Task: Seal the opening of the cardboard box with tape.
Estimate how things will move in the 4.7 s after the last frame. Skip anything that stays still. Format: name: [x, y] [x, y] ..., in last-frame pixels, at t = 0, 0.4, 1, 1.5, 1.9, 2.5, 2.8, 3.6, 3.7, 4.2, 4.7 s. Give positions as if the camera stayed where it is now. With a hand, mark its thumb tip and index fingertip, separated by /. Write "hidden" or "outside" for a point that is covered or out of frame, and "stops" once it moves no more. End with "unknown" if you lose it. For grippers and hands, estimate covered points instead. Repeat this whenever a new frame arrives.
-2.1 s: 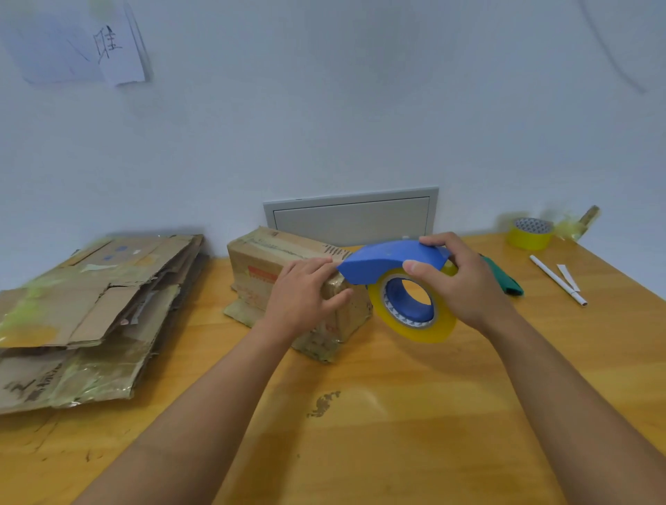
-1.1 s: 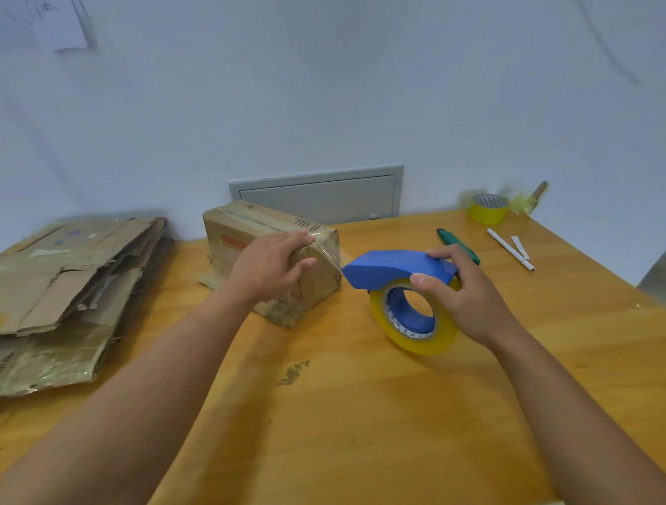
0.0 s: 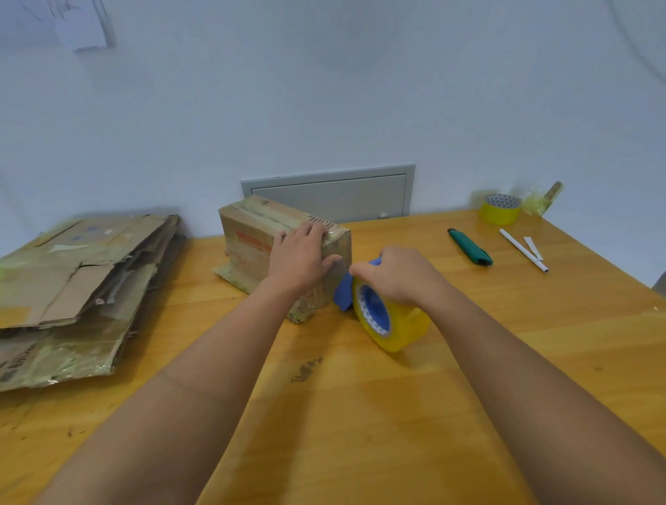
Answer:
brown cardboard box: [283, 255] [282, 248] [280, 247] [287, 252] [290, 254] [295, 252] stops
blue tape dispenser with yellowish tape roll: [384, 305] [396, 275] [368, 258] [367, 258] [369, 258] [369, 258] [369, 258] [369, 258] [371, 258] [357, 206] [346, 220]
left hand: [339, 254]/[324, 230] [320, 261]/[311, 235] [312, 270]/[308, 232] [312, 272]/[304, 247] [304, 271]/[291, 247] [306, 264]/[296, 264] [311, 259]/[303, 258] [288, 260]/[284, 262] [291, 258]/[286, 261] [278, 215]/[293, 234] [276, 207]/[283, 225]
right hand: [352, 263]/[381, 277] [384, 243]/[412, 232] [360, 246]/[392, 230] [360, 245]/[391, 230] [362, 250]/[394, 234] [361, 248]/[394, 233] [361, 248]/[393, 233] [361, 251]/[399, 228] [361, 250]/[398, 229] [386, 185]/[381, 163] [374, 203]/[357, 176]

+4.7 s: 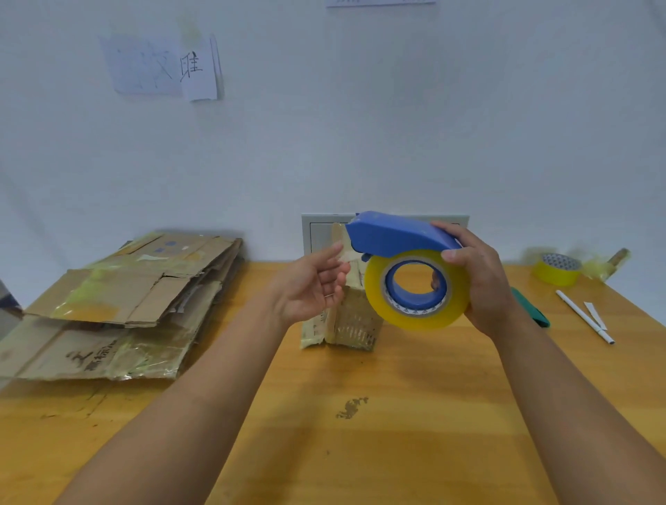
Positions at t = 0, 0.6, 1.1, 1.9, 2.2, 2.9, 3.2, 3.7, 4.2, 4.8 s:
blue tape dispenser with yellowish tape roll: [412, 268] [421, 290] [431, 296] [453, 308] [454, 303] [458, 298] [442, 305] [430, 313] [414, 316] [420, 316]
left hand: [347, 248]/[349, 264] [354, 268]/[359, 274] [353, 279]/[356, 277] [336, 269]/[331, 276] [333, 270]/[328, 275] [333, 275]/[326, 282] [323, 287]/[316, 294] [326, 289]/[316, 309] [325, 284]/[323, 277] [351, 303]/[345, 286]
right hand: [442, 256]/[426, 229] [438, 278]/[430, 245] [451, 293]/[437, 253] [471, 302]/[458, 270] [472, 295]/[456, 264] [473, 285]/[458, 255] [459, 295]/[443, 265] [449, 305]/[432, 276] [429, 309]/[417, 277] [429, 316]/[426, 277]

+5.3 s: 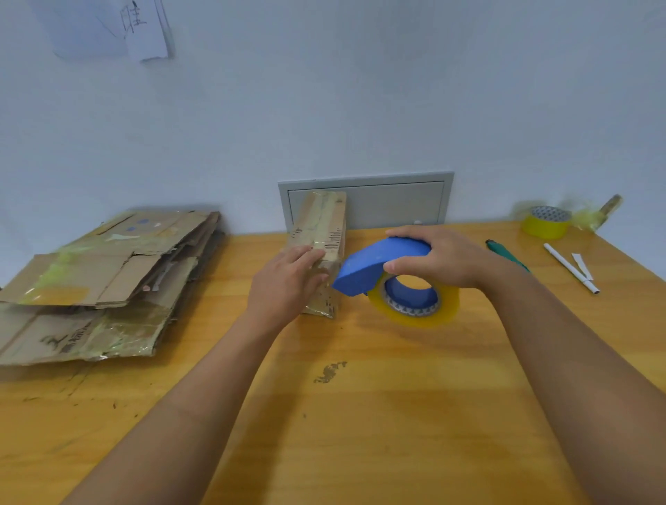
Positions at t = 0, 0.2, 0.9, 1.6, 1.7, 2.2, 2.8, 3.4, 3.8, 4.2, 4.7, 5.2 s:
blue tape dispenser with yellowish tape roll: [403, 278] [399, 276] [386, 267] [381, 261] stops
left hand: [324, 275]/[319, 250] [323, 275]/[321, 246] [341, 263]/[319, 259] [328, 269]/[322, 259] [326, 269]/[321, 259] [329, 246]/[324, 253] [339, 263]/[325, 257] [311, 261]/[317, 247] [307, 266]/[311, 250] [279, 269]/[303, 247] [293, 272]/[305, 252] [302, 273]/[304, 254]
right hand: [386, 262]/[384, 233] [377, 250]/[377, 230] [378, 251]/[405, 230] [373, 260]/[407, 236] stops

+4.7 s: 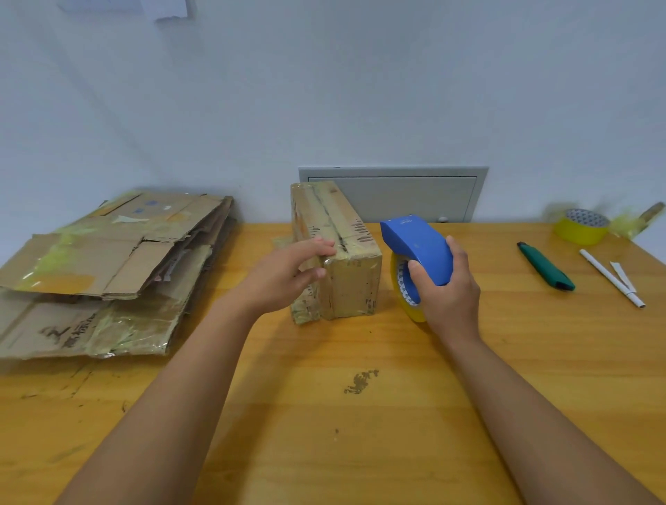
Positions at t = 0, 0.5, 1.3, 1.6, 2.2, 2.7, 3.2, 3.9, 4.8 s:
brown cardboard box: [334, 250] [335, 250] [336, 249] [330, 247] [309, 253] [297, 253] [302, 249] [352, 259] [346, 258]
blue tape dispenser with yellowish tape roll: [416, 263] [416, 264] [417, 264] [417, 264] [427, 264] [453, 263] [448, 261] [448, 264] [419, 247]
left hand: [322, 269]/[337, 248] [332, 272]/[335, 250] [361, 274]/[349, 247] [400, 251]/[354, 240] [329, 263]/[309, 239] [306, 247]/[296, 216] [380, 245]/[361, 233] [359, 271]/[369, 244] [343, 249]/[345, 235]
right hand: [415, 262]/[448, 237] [415, 262]/[448, 237] [414, 263]/[448, 239] [413, 263]/[447, 238] [419, 264]/[460, 243] [442, 259]/[496, 242] [437, 257]/[490, 239] [438, 259]/[489, 241] [444, 233]/[444, 199]

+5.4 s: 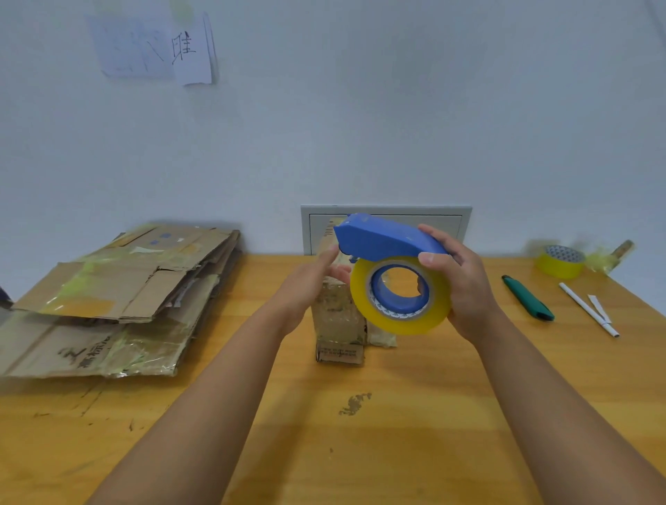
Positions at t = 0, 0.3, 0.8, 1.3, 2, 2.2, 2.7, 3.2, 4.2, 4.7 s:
blue tape dispenser with yellowish tape roll: [396, 271] [395, 276] [389, 280] [415, 281] [422, 282] [423, 289] [427, 299] [425, 299] [410, 302] [410, 304]
left hand: [341, 239]/[359, 283] [336, 262]/[341, 271] [319, 260]/[327, 264] [293, 261]/[299, 262] [305, 272]/[306, 285] [310, 280]/[309, 293] [318, 282]/[315, 302] [321, 276]/[310, 280] [328, 282]/[326, 262] [360, 298]/[340, 286]
right hand: [419, 256]/[414, 229] [414, 262]/[408, 232] [406, 269]/[397, 235] [430, 266]/[413, 236] [430, 262]/[414, 238] [432, 269]/[416, 247] [442, 279]/[422, 257] [440, 283]/[423, 261] [426, 287]/[413, 262] [420, 295]/[415, 262]

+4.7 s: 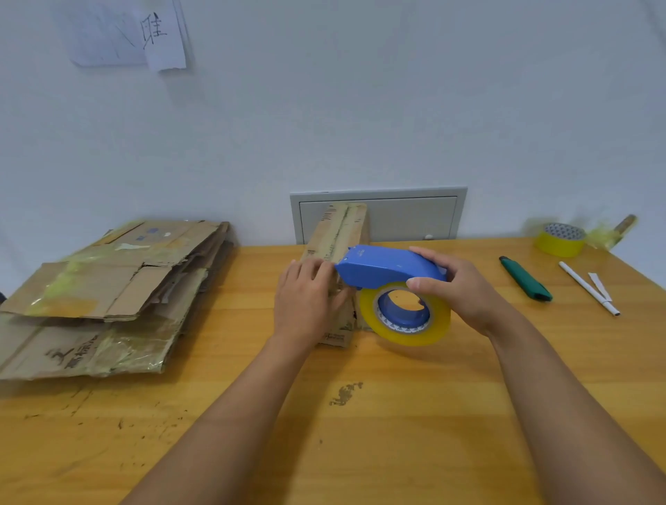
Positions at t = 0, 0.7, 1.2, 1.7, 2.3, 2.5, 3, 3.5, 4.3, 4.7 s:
brown cardboard box: [333, 274] [350, 269] [346, 270] [329, 269] [328, 270] [328, 269] [327, 270] [329, 268] [328, 266] [314, 266]
blue tape dispenser with yellowish tape roll: [399, 291] [431, 299] [440, 290] [407, 284] stops
left hand: [348, 287]/[328, 275] [337, 293]/[340, 268] [368, 281]/[342, 269] [352, 275]/[336, 269] [342, 272]/[335, 270] [351, 274]/[340, 267] [346, 268]/[341, 263] [343, 272]/[339, 261] [326, 274]/[329, 263] [331, 277]/[328, 264]
right hand: [407, 282]/[404, 247] [425, 286]/[411, 257] [433, 263]/[444, 247] [404, 266]/[426, 251] [399, 268]/[424, 251] stops

